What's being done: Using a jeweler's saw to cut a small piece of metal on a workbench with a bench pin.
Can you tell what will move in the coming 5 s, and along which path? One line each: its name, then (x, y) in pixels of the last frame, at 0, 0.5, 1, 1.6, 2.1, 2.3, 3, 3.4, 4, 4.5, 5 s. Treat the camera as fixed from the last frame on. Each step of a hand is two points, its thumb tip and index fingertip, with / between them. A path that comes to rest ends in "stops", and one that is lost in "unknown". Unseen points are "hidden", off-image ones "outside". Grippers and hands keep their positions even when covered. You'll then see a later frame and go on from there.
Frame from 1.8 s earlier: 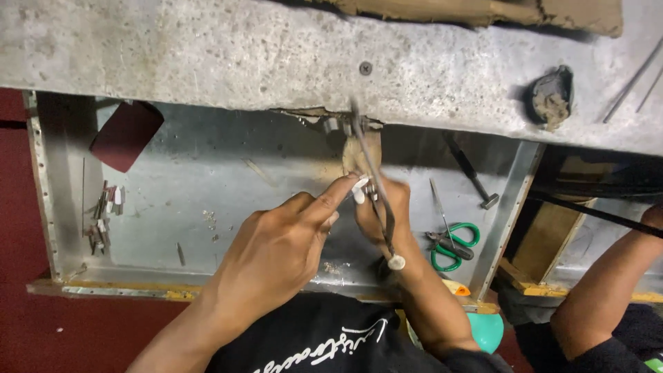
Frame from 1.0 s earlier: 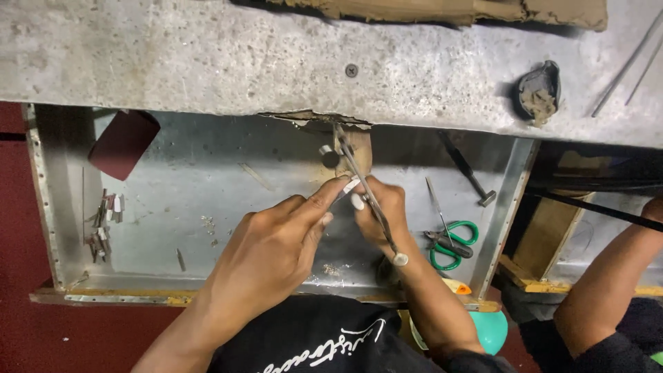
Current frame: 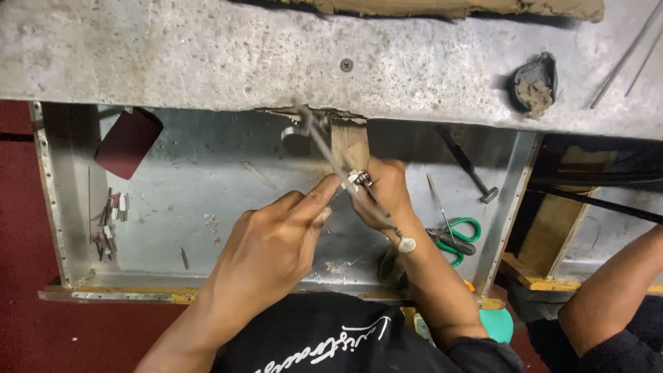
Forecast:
jeweler's saw: (352, 184) (351, 175) (366, 185) (371, 187) (525, 277) (522, 268) (384, 194) (363, 179) (373, 197) (373, 199) (365, 188)
tweezers with small silver piece: (340, 189) (340, 187) (339, 189) (338, 198) (328, 248) (328, 241) (327, 187) (332, 182) stops
left hand: (316, 219)/(338, 175) (320, 218)/(340, 173) (319, 218)/(342, 174) (312, 227)/(338, 184) (307, 270)/(337, 231) (308, 265)/(334, 224) (311, 216)/(330, 168) stops
right hand: (362, 184)/(370, 190) (359, 183)/(362, 187) (362, 188)/(371, 200) (358, 188)/(370, 204) (357, 238)/(348, 224) (354, 231)/(350, 215) (355, 186)/(359, 201) (354, 180)/(361, 197) (356, 190)/(358, 199) (358, 196)/(360, 206) (356, 183)/(362, 199)

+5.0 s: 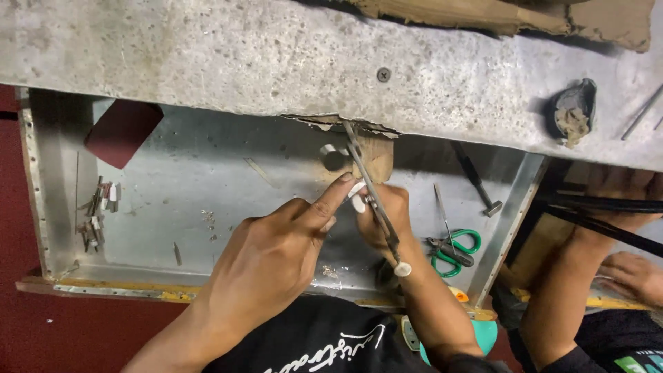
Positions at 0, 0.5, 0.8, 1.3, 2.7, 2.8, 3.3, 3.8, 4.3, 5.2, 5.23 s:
jeweler's saw: (373, 197) (365, 193) (374, 206) (363, 187) (366, 202) (378, 219) (372, 210) (373, 181) (353, 172) (347, 187) (351, 195)
right hand: (365, 191)/(369, 208) (370, 196)/(361, 191) (368, 203)/(362, 204) (365, 194)/(374, 208) (364, 205)/(366, 205) (369, 213)/(361, 209) (367, 207)/(370, 213) (364, 192)/(366, 204) (368, 191)/(368, 193) (364, 192)/(365, 199) (367, 194)/(366, 206)

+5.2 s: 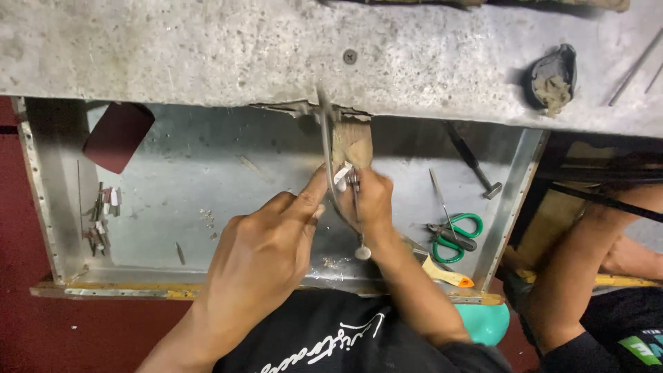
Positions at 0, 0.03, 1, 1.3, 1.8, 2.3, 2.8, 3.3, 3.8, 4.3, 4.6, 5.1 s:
jeweler's saw: (340, 178) (345, 186) (351, 205) (327, 177) (374, 183) (605, 148) (596, 158) (578, 156) (618, 194) (515, 258) (505, 263) (522, 255)
tweezers with small silver piece: (337, 179) (337, 178) (337, 179) (335, 182) (331, 192) (321, 209) (322, 210) (319, 212) (336, 233) (352, 260) (345, 257) (341, 236)
left hand: (310, 219)/(329, 168) (311, 219)/(329, 168) (316, 217)/(331, 167) (311, 217)/(330, 169) (306, 220)/(330, 179) (301, 237)/(323, 195) (302, 240)/(322, 197) (301, 242)/(318, 197) (315, 259)/(341, 218) (315, 286)/(349, 247) (312, 283)/(344, 239) (311, 266)/(337, 219)
right hand: (357, 182)/(359, 189) (360, 184)/(361, 196) (352, 201)/(363, 211) (353, 182)/(357, 186) (364, 195)/(373, 195) (535, 184)/(500, 172) (527, 193)/(490, 185) (517, 192)/(483, 187) (461, 216)/(460, 205) (376, 250)/(372, 231) (366, 253)/(370, 242) (360, 229)/(369, 217)

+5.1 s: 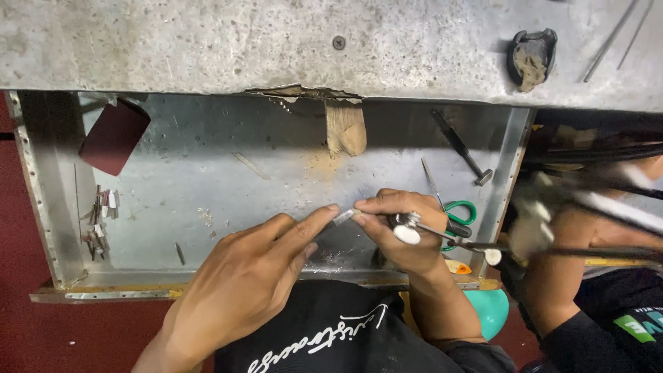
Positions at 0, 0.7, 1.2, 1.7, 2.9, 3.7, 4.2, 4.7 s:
jeweler's saw: (508, 226) (349, 180) (346, 176) (335, 169) (329, 159) (329, 164) (326, 165) (336, 174)
tweezers with small silver piece: (336, 221) (327, 156) (329, 155) (330, 155) (329, 154) (328, 155) (326, 155) (324, 158)
left hand: (308, 252)/(331, 204) (298, 202)/(320, 146) (291, 205)/(322, 145) (292, 208)/(322, 147) (294, 205)/(323, 144) (293, 202)/(319, 150) (296, 204)/(316, 147) (291, 202)/(315, 148)
right hand: (354, 213)/(362, 202) (353, 195)/(346, 177) (349, 189)/(346, 174) (347, 182)/(338, 165) (347, 174)/(342, 175) (345, 172)/(342, 174) (346, 169)/(346, 170) (343, 177)/(350, 175)

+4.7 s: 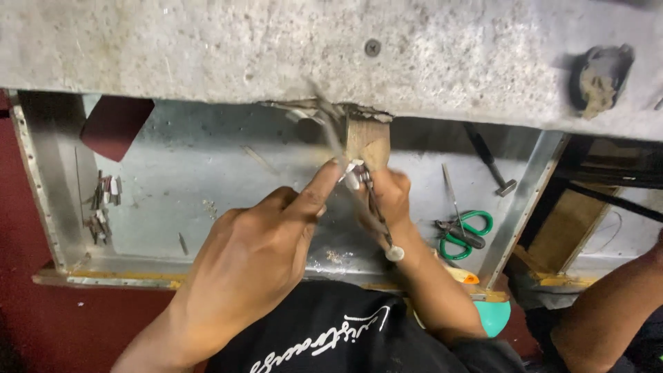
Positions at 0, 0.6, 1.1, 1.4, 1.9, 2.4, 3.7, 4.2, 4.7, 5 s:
jeweler's saw: (352, 178) (370, 198) (355, 180) (374, 199) (358, 183) (353, 172) (374, 187) (372, 188) (386, 188) (388, 187)
tweezers with small silver piece: (344, 174) (346, 170) (348, 172) (348, 171) (344, 174) (347, 171) (331, 200) (334, 201) (345, 190) (347, 183)
left hand: (304, 218)/(335, 163) (312, 220)/(338, 163) (308, 222)/(338, 164) (309, 218)/(339, 163) (304, 220)/(340, 158) (308, 220)/(338, 160) (301, 234)/(328, 186) (313, 232)/(338, 182) (323, 224)/(342, 169) (322, 223)/(342, 168)
right hand: (360, 183)/(367, 179) (369, 191)/(373, 197) (377, 178)/(369, 182) (371, 189)/(375, 198) (375, 177)/(373, 186) (375, 172)/(383, 181) (369, 186)/(365, 191) (362, 183)/(373, 199) (367, 186)/(370, 193) (370, 185)/(371, 192)

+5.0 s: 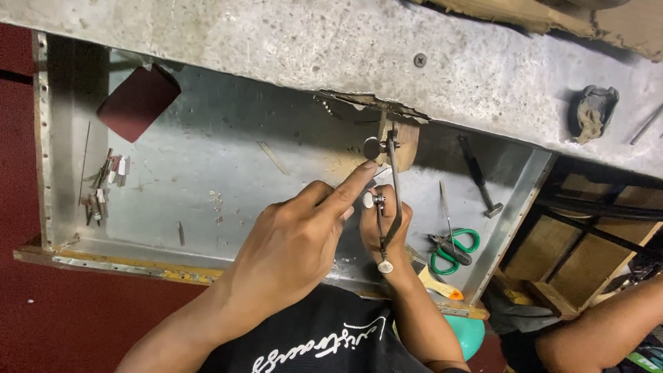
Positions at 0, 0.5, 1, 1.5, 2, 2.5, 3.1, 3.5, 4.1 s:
jeweler's saw: (391, 197) (402, 180) (404, 195) (415, 187) (400, 185) (413, 197) (397, 194) stops
tweezers with small silver piece: (371, 179) (371, 182) (367, 181) (364, 179) (364, 178) (353, 182) (370, 180) (369, 179) (365, 177)
left hand: (342, 216)/(369, 165) (331, 218)/(370, 168) (334, 211)/(371, 161) (337, 202)/(374, 159) (340, 198)/(375, 160) (342, 199)/(367, 167) (338, 207)/(371, 164) (339, 210)/(370, 164) (337, 204)/(372, 160)
right hand: (374, 193)/(374, 200) (372, 165)/(379, 152) (375, 188)/(377, 201) (371, 188)/(383, 204) (369, 183)/(377, 203) (366, 193)/(382, 217) (367, 187)/(380, 213) stops

